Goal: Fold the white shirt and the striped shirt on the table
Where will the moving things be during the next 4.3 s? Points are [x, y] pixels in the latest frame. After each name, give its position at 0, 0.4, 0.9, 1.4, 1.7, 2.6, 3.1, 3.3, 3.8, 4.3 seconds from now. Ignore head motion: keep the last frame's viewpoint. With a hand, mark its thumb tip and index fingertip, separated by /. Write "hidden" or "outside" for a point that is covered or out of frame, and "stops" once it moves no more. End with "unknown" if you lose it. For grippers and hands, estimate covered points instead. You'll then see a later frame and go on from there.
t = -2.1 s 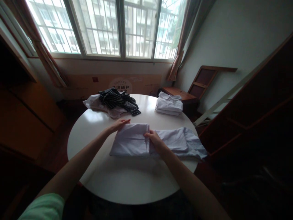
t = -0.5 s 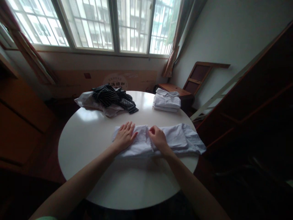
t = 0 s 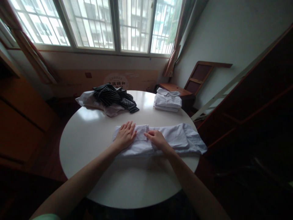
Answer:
right hand: [145, 134]/[146, 139] [145, 132]/[145, 138] [143, 137]/[145, 139] [143, 139]/[145, 140] [143, 137]/[146, 141] [146, 139]/[148, 138] [139, 142]/[140, 141] [139, 151]/[140, 151] [179, 133]/[182, 128] [194, 143]/[198, 147]

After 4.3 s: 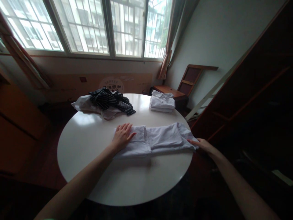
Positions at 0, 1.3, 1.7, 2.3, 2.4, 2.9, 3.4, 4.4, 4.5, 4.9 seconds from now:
white collared shirt: [151, 140] [128, 143] [135, 143] [139, 143] [139, 143] [137, 138] [136, 139] [140, 138] stops
left hand: [135, 133]/[133, 126] [141, 165]/[142, 165] [131, 163]/[135, 167] [124, 132]/[125, 129] [125, 131]/[125, 129] [125, 123]/[126, 124] [127, 123]/[126, 125] [125, 151]/[125, 152] [127, 156]/[126, 157] [127, 155]/[127, 158]
right hand: [187, 140]/[191, 144] [122, 120]/[123, 121] [142, 135]/[143, 136] [144, 128]/[143, 127] [143, 127]/[141, 126] [143, 124]/[143, 124] [142, 123]/[143, 123] [156, 139]/[158, 145] [157, 144]/[157, 149] [158, 150]/[158, 150]

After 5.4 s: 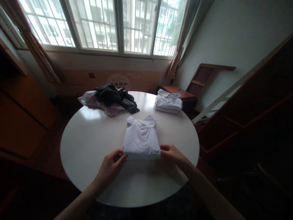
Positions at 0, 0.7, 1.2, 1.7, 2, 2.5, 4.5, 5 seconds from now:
white collared shirt: [141, 139] [142, 139] [143, 140] [141, 140] [138, 139] [139, 141] [137, 144] [137, 144]
left hand: [127, 155]/[128, 156] [125, 153]/[128, 153] [134, 149]/[136, 141] [132, 142]/[133, 142] [126, 139]/[128, 139] [132, 143]/[133, 141] [121, 148]/[125, 153] [122, 156]/[125, 156]
right hand: [156, 150]/[153, 152] [157, 147]/[154, 146] [156, 146]/[152, 146] [159, 132]/[151, 130] [151, 134]/[147, 128] [150, 146]/[146, 145] unknown

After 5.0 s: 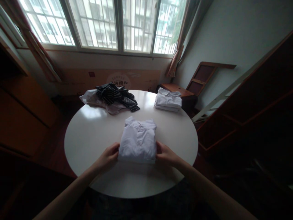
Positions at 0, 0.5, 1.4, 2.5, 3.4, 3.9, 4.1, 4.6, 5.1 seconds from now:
right hand: [151, 155]/[147, 143] [151, 155]/[148, 145] [149, 127]/[150, 126] [153, 153]/[155, 156] [149, 125]/[151, 127] [147, 120]/[149, 121] [146, 120]/[148, 121] [149, 122]/[150, 121] [139, 128]/[134, 123]

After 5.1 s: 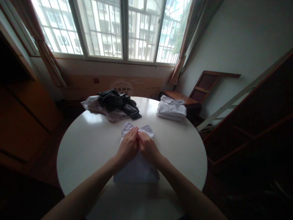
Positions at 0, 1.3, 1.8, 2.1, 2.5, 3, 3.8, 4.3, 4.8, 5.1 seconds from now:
white collared shirt: [136, 153] [139, 147] stops
left hand: [136, 138]/[139, 129] [128, 129]/[124, 122] [124, 128]/[125, 127] [127, 124]/[126, 129] [128, 128]/[127, 128] [126, 128]/[124, 124] [125, 127]/[124, 127] [124, 125]/[125, 127] unknown
right hand: [140, 139]/[134, 134] [148, 129]/[151, 124] [154, 127]/[152, 126] [152, 126]/[152, 130] [152, 127]/[151, 129] [150, 126]/[154, 124] [153, 126]/[152, 126] [156, 127]/[155, 131] [156, 128]/[153, 129] [156, 127]/[153, 123]

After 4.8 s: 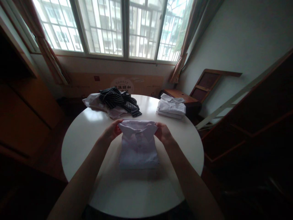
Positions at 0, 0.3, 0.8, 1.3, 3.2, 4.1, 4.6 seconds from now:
right hand: [155, 125]/[152, 125] [155, 123]/[153, 120] [154, 123]/[155, 120] [152, 124]/[152, 123] [153, 122]/[153, 122] [154, 121]/[154, 121] [150, 125]/[150, 124]

